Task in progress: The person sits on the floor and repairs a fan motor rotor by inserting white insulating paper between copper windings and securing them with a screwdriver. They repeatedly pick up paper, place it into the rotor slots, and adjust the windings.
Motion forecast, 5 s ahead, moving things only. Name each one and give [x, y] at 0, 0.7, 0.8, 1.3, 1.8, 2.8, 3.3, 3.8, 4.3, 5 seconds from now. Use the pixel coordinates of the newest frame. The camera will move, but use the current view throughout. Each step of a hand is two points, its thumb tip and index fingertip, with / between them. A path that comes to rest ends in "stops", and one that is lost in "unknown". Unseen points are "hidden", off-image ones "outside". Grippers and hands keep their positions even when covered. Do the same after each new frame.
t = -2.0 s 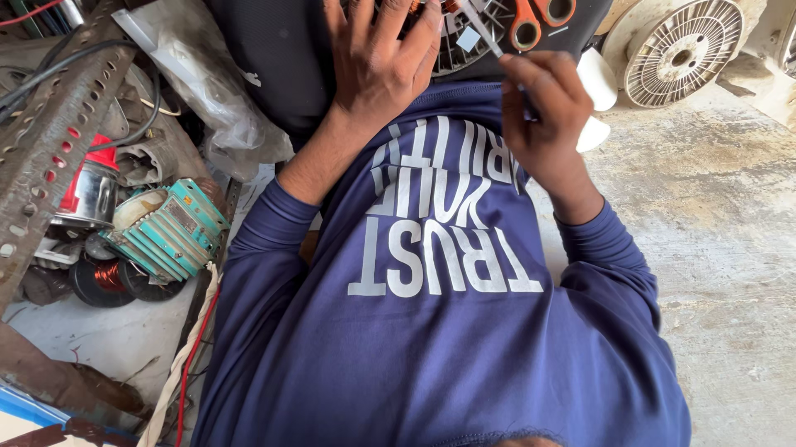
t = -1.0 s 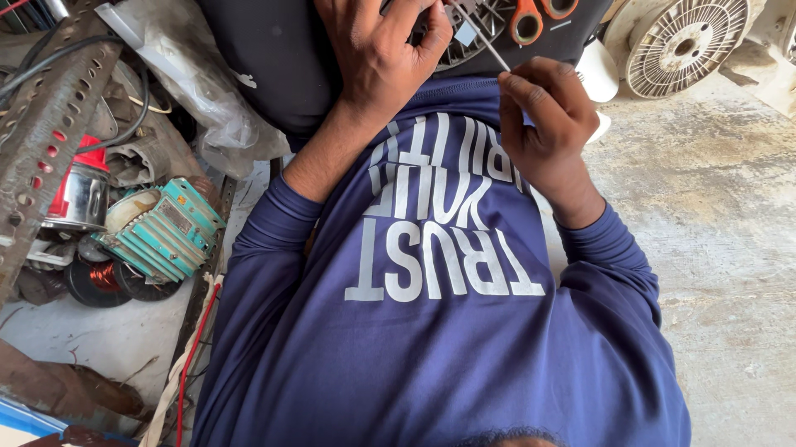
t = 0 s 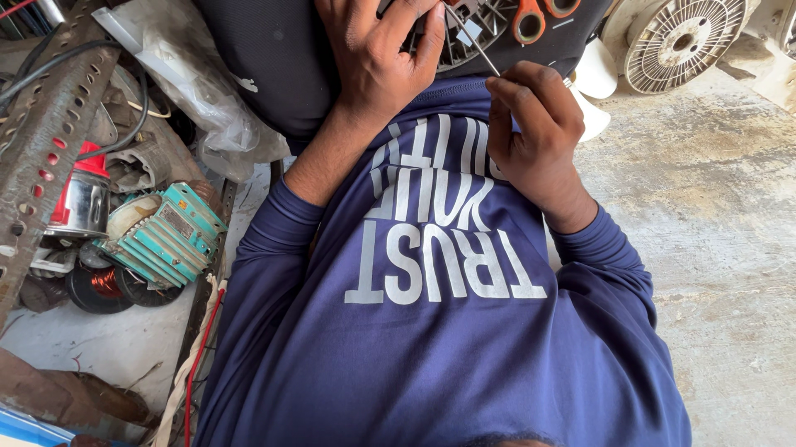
blue-handled screwdriver: [496, 72] [499, 68] [498, 68] [499, 73] [498, 70] [508, 72] [505, 88] [500, 91] stops
right hand: [502, 89]/[493, 81] [499, 83]/[495, 76] [501, 86]/[497, 80] [502, 89]/[496, 83] [501, 86]/[497, 77] [491, 62]/[493, 49] [492, 76]/[500, 73] [487, 79]/[496, 77] stops

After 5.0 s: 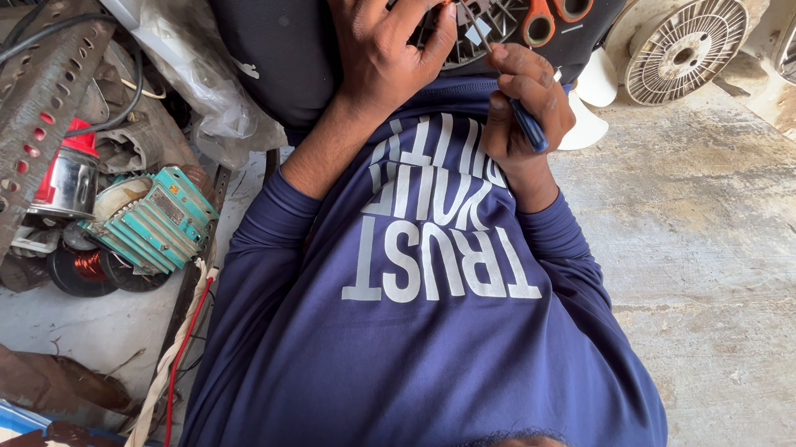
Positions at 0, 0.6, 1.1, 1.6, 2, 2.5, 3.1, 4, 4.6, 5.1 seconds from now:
fan motor rotor with copper windings: [448, 1] outside outside outside outside outside outside outside stops

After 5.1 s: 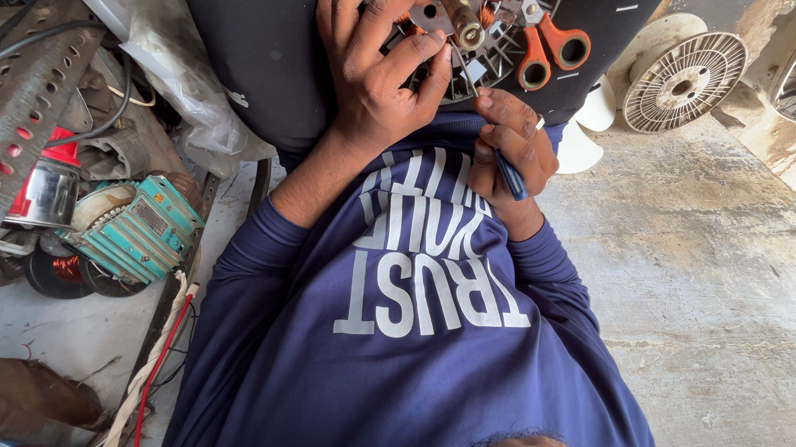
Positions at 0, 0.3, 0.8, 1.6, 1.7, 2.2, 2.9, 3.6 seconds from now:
blue-handled screwdriver: [495, 147] [496, 141] [501, 138] [510, 131] [506, 134] [501, 137] [476, 131] [526, 142]
left hand: [442, 46]/[438, 39] [440, 46]/[437, 38] [443, 44]/[436, 39] [444, 47]/[434, 39] [444, 47]/[435, 40] [444, 49]/[437, 40] [444, 46]/[440, 41] [452, 58]/[445, 29]
right hand: [485, 123]/[489, 125] [479, 123]/[489, 122] [487, 131]/[499, 123] [497, 133]/[513, 116] [492, 132]/[508, 116] [485, 133]/[503, 117] [466, 108]/[468, 104] [515, 137]/[526, 121]

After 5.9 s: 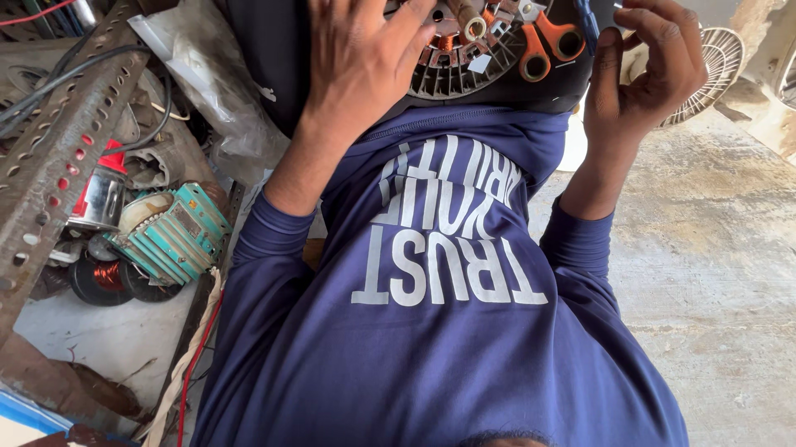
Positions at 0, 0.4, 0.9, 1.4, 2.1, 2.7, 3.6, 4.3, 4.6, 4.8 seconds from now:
blue-handled screwdriver: [585, 12] [589, 14] [592, 19] [528, 98] [502, 92] [584, 17] [507, 94] [596, 52] [580, 31] [583, 35]
left hand: [422, 23]/outside [410, 20]/[419, 4] [429, 16]/outside [430, 23]/outside [419, 24]/outside [426, 19]/[415, 14] [416, 25]/[430, 4] [434, 41]/[427, 20] [444, 35]/[435, 19] [454, 48]/[455, 25]
right hand: [611, 16]/[615, 11] [605, 15]/[609, 10] [585, 37]/[598, 16] [549, 117]/[552, 103] [508, 117]/[518, 100] [587, 41]/[598, 19] [517, 109]/[520, 92] [577, 79]/[590, 67] [584, 43]/[597, 28] [515, 51]/[525, 30]

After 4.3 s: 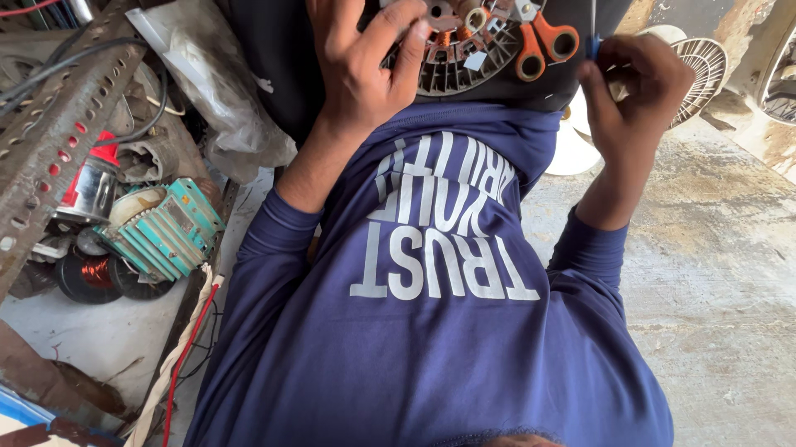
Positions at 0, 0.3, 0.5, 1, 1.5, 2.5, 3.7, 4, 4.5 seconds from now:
blue-handled screwdriver: [592, 42] [578, 19] [582, 22] [593, 31] [605, 40] stops
fan motor rotor with copper windings: [448, 11] [446, 14] [440, 13] [438, 17] [446, 4] [474, 44] [447, 10] stops
left hand: [436, 28]/[429, 8] [445, 26]/[436, 10] [454, 38]/[455, 16] [444, 40]/[444, 11] [434, 48]/[431, 21] outside outside outside outside
right hand: [574, 70]/[586, 58] [581, 32]/[593, 17] [515, 39]/[525, 15] [548, 12]/[557, 7] [469, 40]/[466, 27] [586, 15]/outside [449, 88]/[460, 75] [489, 77]/[501, 59] [517, 42]/[541, 23]

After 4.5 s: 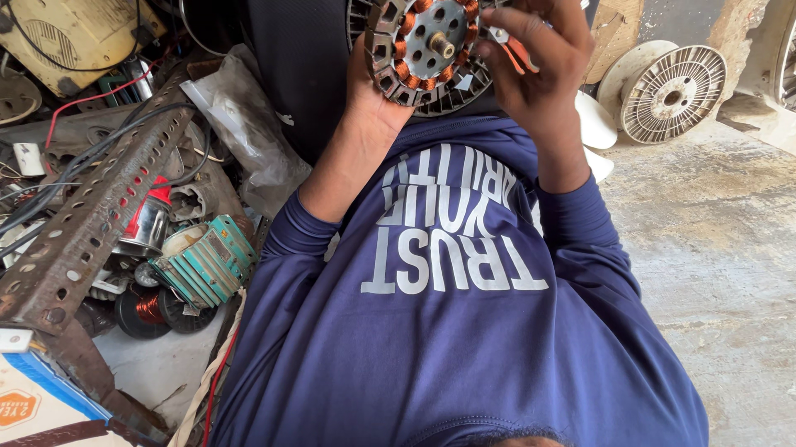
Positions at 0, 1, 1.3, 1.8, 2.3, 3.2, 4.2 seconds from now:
fan motor rotor with copper windings: [425, 38] [426, 47] [437, 51] [431, 51] [427, 46] [415, 25] [380, 72]
left hand: [387, 11]/[427, 5] [380, 8]/[393, 7] [383, 13]/[399, 18] [378, 10]/[392, 12] [385, 27]/[417, 12] outside [319, 29]/outside
right hand: [476, 40]/[488, 18] [464, 59]/[460, 55] [437, 83]/[442, 66] [455, 68]/[483, 58] outside [472, 6]/outside outside

